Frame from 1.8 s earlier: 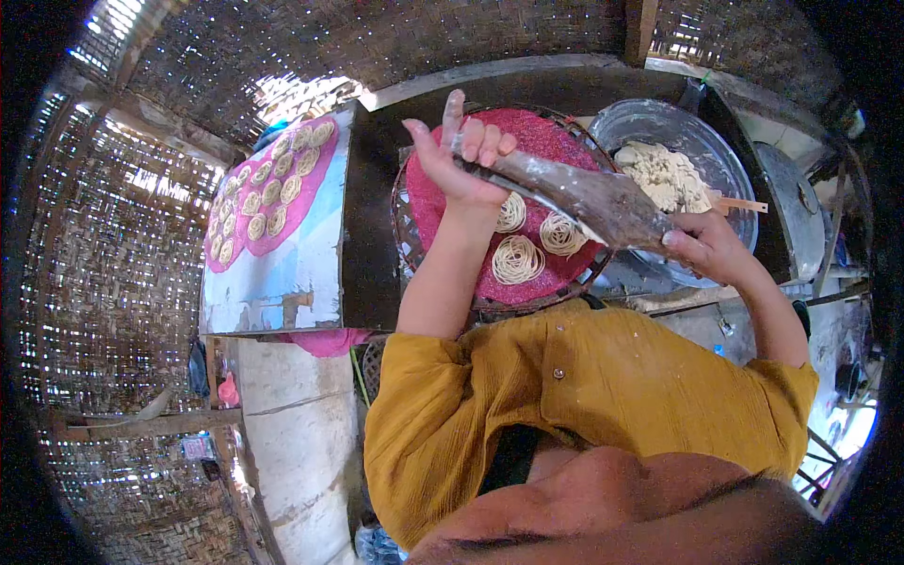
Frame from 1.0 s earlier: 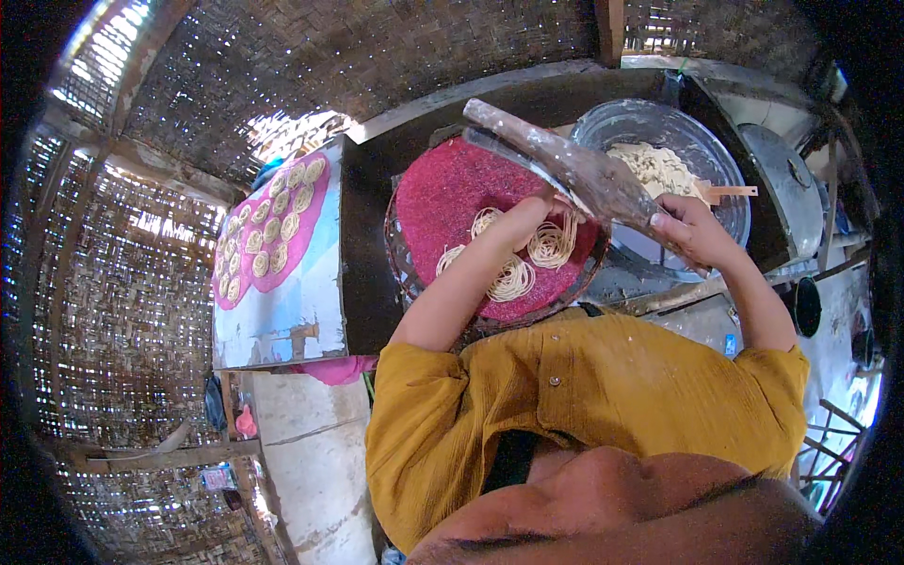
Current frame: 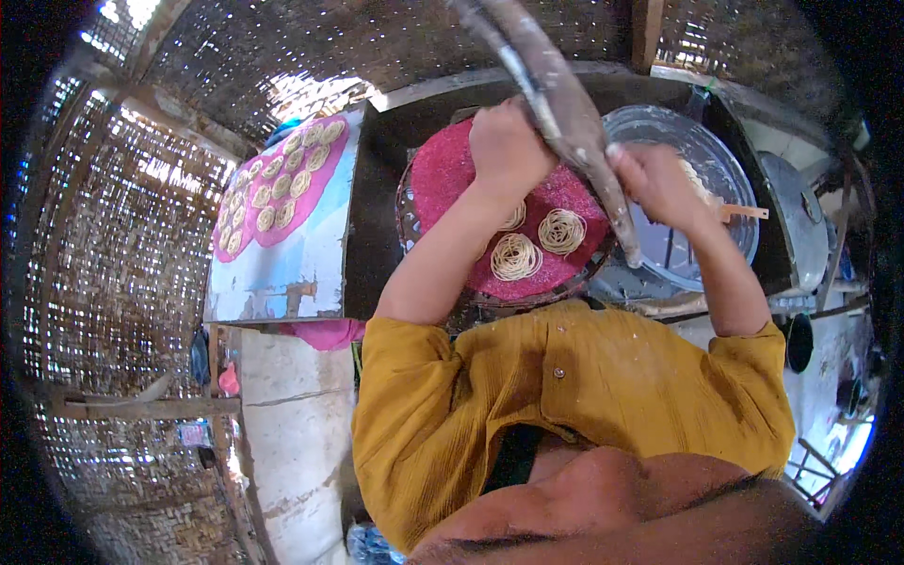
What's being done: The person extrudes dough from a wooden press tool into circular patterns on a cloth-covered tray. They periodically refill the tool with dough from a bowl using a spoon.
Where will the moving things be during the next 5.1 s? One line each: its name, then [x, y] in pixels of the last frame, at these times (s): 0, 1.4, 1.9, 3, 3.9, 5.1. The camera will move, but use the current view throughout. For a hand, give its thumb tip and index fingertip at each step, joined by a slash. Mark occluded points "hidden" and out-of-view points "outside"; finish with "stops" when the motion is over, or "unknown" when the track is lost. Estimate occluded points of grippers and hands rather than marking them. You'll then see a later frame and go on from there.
wooden press plunger with handles: [568, 110] [506, 129] [348, 196] [310, 309] [400, 283] [396, 289]
press barrel with dark handles: [540, 116] [360, 180] [283, 254] [207, 370] [409, 247] [399, 237]
metal spoon: hidden hidden [689, 206] [680, 190] [447, 195] [444, 219]
left hand: [558, 129]/[541, 112] [360, 167]/[388, 103] [273, 257]/[280, 219] [211, 364]/[215, 324] [424, 253]/[396, 209] [421, 234]/[401, 201]
right hand: [604, 165]/[615, 163] [660, 202]/[674, 193] [691, 221]/[689, 225] [695, 207]/[691, 210] [507, 178]/[463, 154] [498, 217]/[470, 205]

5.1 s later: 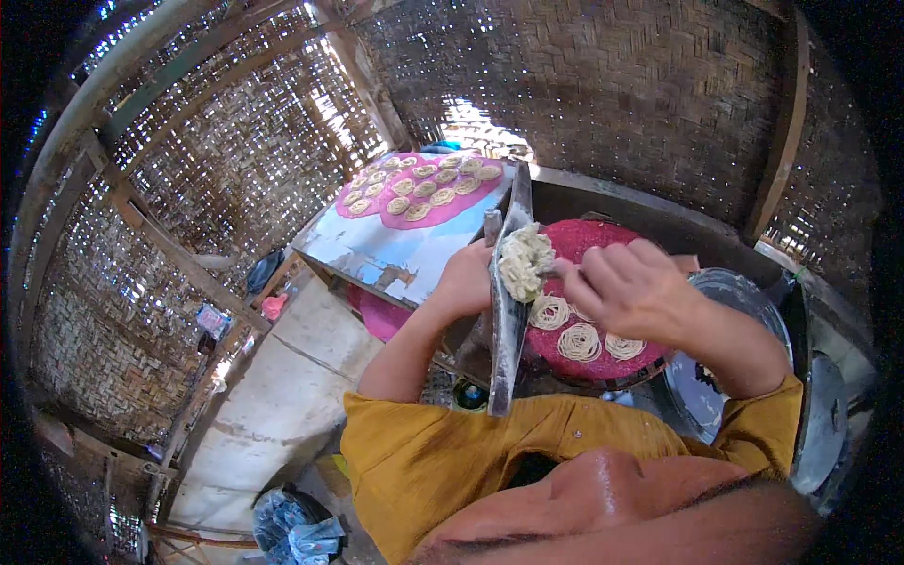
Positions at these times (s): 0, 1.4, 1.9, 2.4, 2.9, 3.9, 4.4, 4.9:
wooden press plunger with handles: [487, 311] [485, 321] [460, 298] [505, 308] [492, 310] [575, 269] [710, 293] [753, 315]
press barrel with dark handles: [511, 275] [451, 261] [478, 268] [490, 272] [470, 270] [534, 184] [718, 175] [772, 242]
metal spoon: [562, 268] [567, 251] [566, 247] [541, 248] [558, 232] [612, 220] [779, 242] [813, 308]
left hand: [529, 280]/[525, 251] [491, 261]/[490, 234] [487, 279]/[483, 249] [507, 280]/[498, 255] [487, 273]/[481, 250] [527, 167]/[549, 158] [723, 170]/[726, 165] [779, 244]/[783, 241]
right hand: [595, 285]/[583, 267] [607, 269]/[611, 245] [618, 246]/[627, 237] [543, 276]/[543, 261] [620, 237]/[614, 215] [625, 241]/[626, 232] [786, 276]/[800, 272] [811, 339]/[824, 335]

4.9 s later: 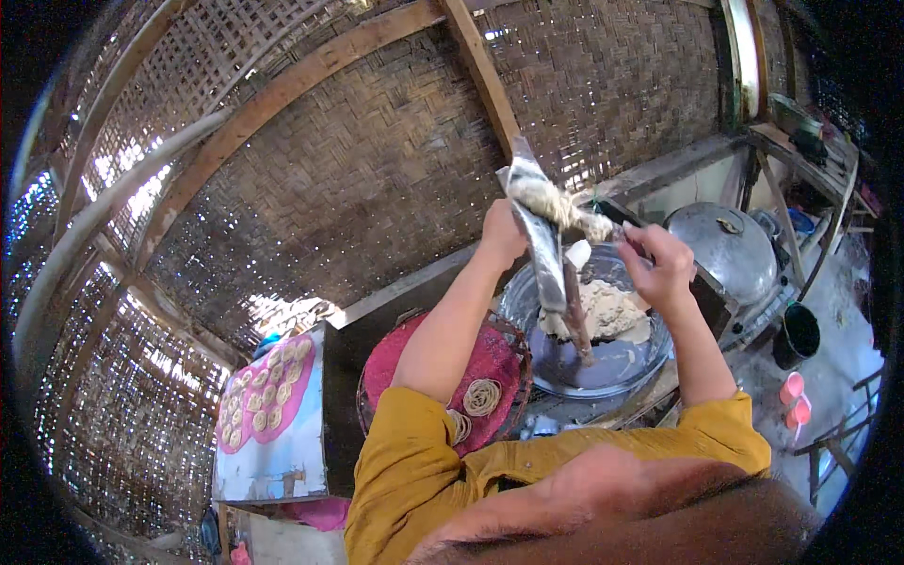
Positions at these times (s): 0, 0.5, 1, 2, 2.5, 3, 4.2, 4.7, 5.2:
wooden press plunger with handles: [568, 280] [477, 280] [483, 315] [431, 365] [293, 487] [303, 492] [453, 340] [421, 348] [407, 361]
press barrel with dark handles: [534, 215] [372, 250] [394, 371] [417, 394] [315, 462] [323, 465] [443, 375] [414, 373] [392, 381]
metal spoon: [600, 227] [619, 329] [619, 329] [619, 329] [619, 329] [619, 329] hidden hidden hidden
left hand: [540, 211]/[544, 203] [406, 253]/[406, 231] [416, 369]/[408, 317] [442, 395]/[417, 358] [351, 459]/[322, 418] [349, 459]/[336, 420] [348, 325]/[360, 308] [313, 347]/[330, 332] [297, 358]/[305, 353]
right hand: [624, 247]/[632, 231] [589, 284]/[590, 264] [511, 324]/[474, 301] [460, 350]/[445, 289] [532, 324]/[537, 334] [537, 436]/[545, 442] [520, 350]/[515, 366] [504, 367]/[505, 366] [499, 387]/[497, 367]

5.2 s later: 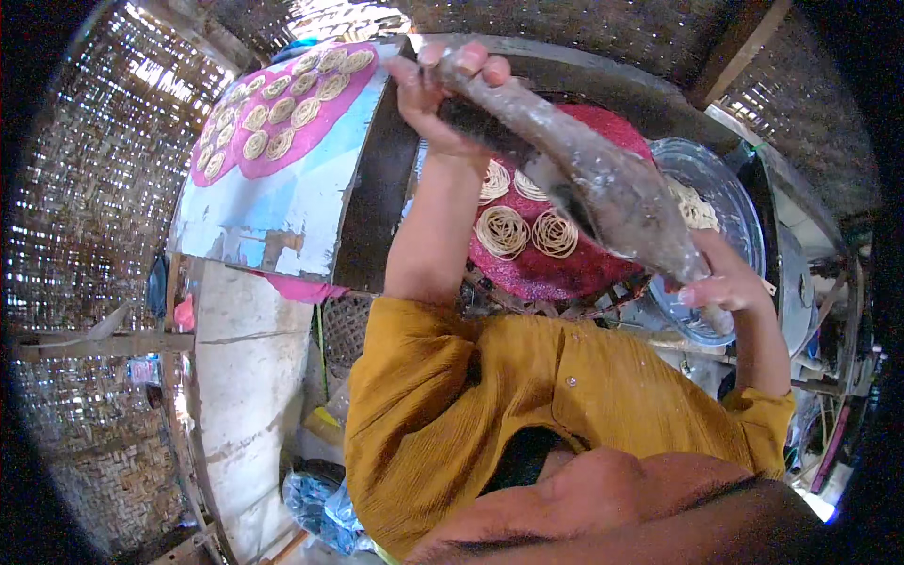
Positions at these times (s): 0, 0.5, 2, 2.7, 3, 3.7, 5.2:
wooden press plunger with handles: [614, 191] [641, 212] [701, 225] [673, 232] [676, 223] [673, 243] [633, 166]
press barrel with dark handles: [568, 198] [599, 214] [653, 241] [636, 235] [631, 210] [627, 223] [606, 183]
left hand: [397, 74]/[425, 70] [519, 90]/[565, 100] [528, 43]/[611, 37] [505, 62]/[556, 86] [486, 50]/[539, 72] [639, 184]/[644, 194] [481, 51]/[529, 37]
right hand: [687, 307]/[660, 253] [700, 327]/[679, 270] [732, 302]/[682, 286] [710, 317]/[691, 303] [707, 306]/[692, 284] [710, 333]/[698, 299] [681, 207]/[671, 232]

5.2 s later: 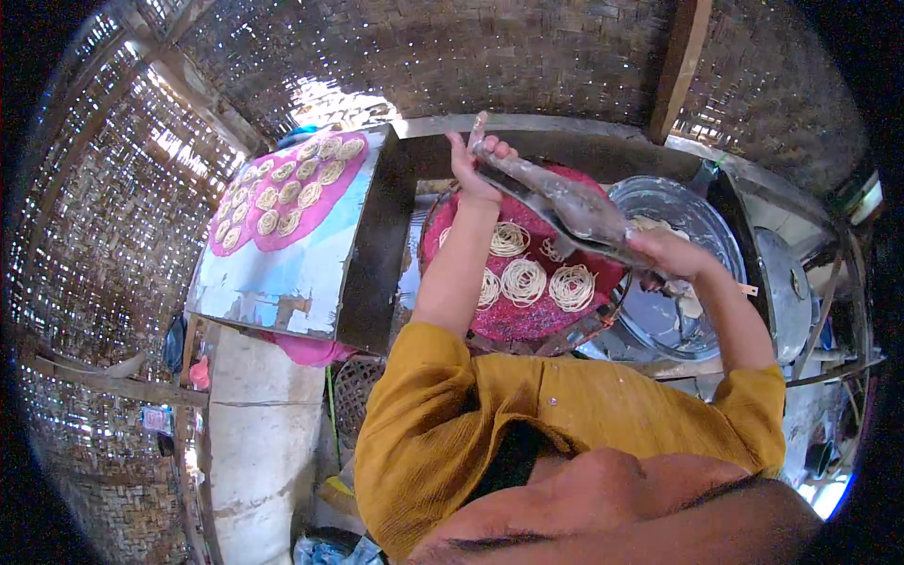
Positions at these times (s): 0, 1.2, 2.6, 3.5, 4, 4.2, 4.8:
wooden press plunger with handles: [579, 209] [592, 210] [462, 216] [411, 279] [605, 236] [606, 240] [583, 245]
press barrel with dark handles: [558, 229] [556, 209] [446, 232] [529, 246] [577, 256] [581, 263] [554, 258]
left hand: [442, 135]/[480, 116] [504, 140]/[538, 138] [478, 207]/[468, 186] [436, 258]/[428, 239] [477, 130]/[539, 127] [464, 134]/[522, 116] [439, 148]/[489, 125]
right hand: [628, 233]/[628, 260] [643, 254]/[641, 258] [604, 215]/[601, 202] [590, 342]/[587, 347] [654, 276]/[624, 312] [660, 273]/[640, 314] [648, 289]/[652, 314]

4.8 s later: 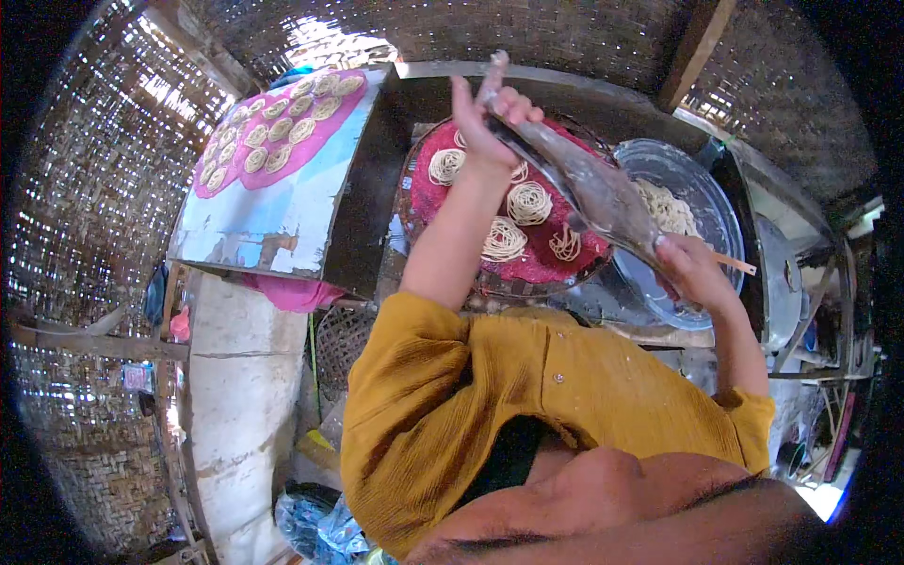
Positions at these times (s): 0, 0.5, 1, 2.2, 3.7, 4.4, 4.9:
wooden press plunger with handles: [596, 191] [593, 193] [622, 211] [594, 153] [654, 137] [780, 254] [620, 164]
press barrel with dark handles: [565, 201] [554, 192] [584, 199] [561, 143] [622, 194] [596, 188] [451, 143]
left hand: [451, 78]/[506, 61] [424, 70]/[482, 48] [510, 85]/[565, 86] [571, 205]/[562, 149] [633, 223]/[631, 209] [610, 203]/[620, 180] [466, 132]/[487, 90]
right hand: [659, 246]/[659, 273] [654, 253]/[642, 253] [672, 271]/[665, 275] [643, 231]/[632, 230] [647, 179]/[678, 123] [831, 266]/[852, 268] [689, 259]/[693, 255]

